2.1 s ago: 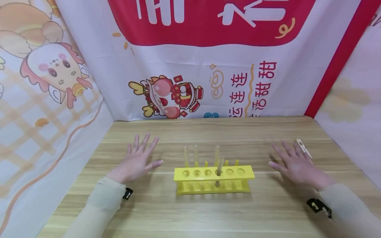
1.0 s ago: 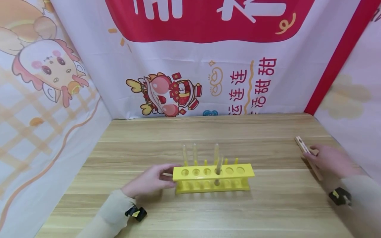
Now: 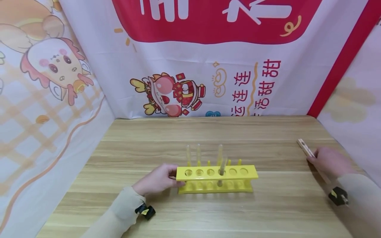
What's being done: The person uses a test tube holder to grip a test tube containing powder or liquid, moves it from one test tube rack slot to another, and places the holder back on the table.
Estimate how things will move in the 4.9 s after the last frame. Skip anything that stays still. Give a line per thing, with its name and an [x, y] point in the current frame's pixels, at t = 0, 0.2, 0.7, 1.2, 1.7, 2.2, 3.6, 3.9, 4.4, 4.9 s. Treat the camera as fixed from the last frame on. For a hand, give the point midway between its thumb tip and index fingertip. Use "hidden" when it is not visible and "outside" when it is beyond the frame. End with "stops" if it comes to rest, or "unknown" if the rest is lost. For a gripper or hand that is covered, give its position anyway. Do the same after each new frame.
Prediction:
wooden test tube holder: [312, 157] [312, 157] [307, 145] [289, 149] [274, 159] [262, 167] [244, 156] [243, 151] stops
right hand: [308, 162] [309, 162] [304, 147] [285, 155] [271, 165] [263, 174] [249, 168] [248, 162] [243, 162] [244, 163]

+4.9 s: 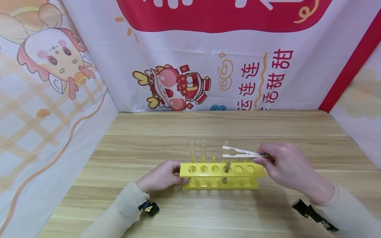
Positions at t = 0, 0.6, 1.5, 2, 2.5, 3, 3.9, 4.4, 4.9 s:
wooden test tube holder: [254, 155] [251, 158] [247, 165] [247, 166] [247, 166] [247, 165] [249, 161] [250, 160] [251, 159]
clear test tube with dark powder: [227, 168] [227, 168] [227, 168] [226, 167] [226, 167] [227, 166] [227, 163] [228, 162] [229, 160]
right hand: [252, 162] [249, 165] [245, 170] [244, 170] [243, 170] [243, 169] [245, 166] [247, 165] [248, 165]

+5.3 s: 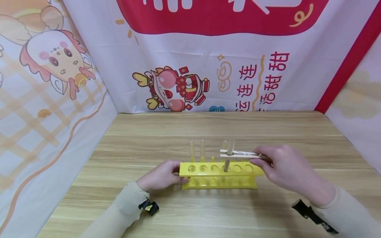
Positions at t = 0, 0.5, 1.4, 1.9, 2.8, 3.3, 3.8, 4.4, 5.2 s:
wooden test tube holder: [251, 155] [258, 146] [268, 142] [268, 145] [264, 152] [262, 158] [260, 162] [259, 165] [258, 166]
clear test tube with dark powder: [229, 157] [234, 150] [243, 144] [244, 145] [241, 153] [240, 157] [238, 162] [238, 165] [238, 166]
right hand: [248, 161] [255, 153] [264, 149] [265, 151] [261, 158] [259, 164] [256, 168] stops

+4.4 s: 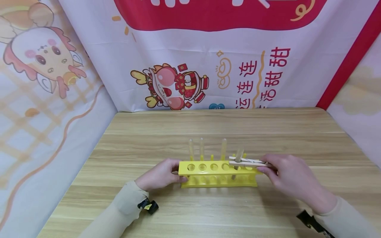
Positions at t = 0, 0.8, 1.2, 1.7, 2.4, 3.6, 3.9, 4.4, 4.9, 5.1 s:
wooden test tube holder: [258, 163] [258, 164] [258, 165] [258, 165] [259, 165] [264, 153] [271, 147] [281, 139] [289, 137] [294, 135]
right hand: [255, 168] [255, 169] [254, 168] [255, 169] [256, 169] [265, 160] [271, 153] [275, 144] [284, 142] [288, 140]

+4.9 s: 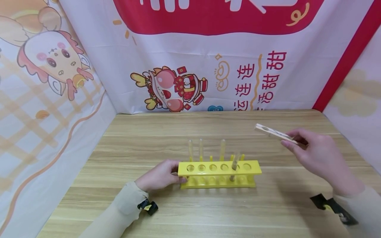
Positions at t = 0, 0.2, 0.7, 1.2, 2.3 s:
wooden test tube holder: [286, 138] [290, 136] [300, 140] [301, 146] [314, 149]
right hand: [281, 142] [285, 140] [294, 143] [296, 151] [309, 154]

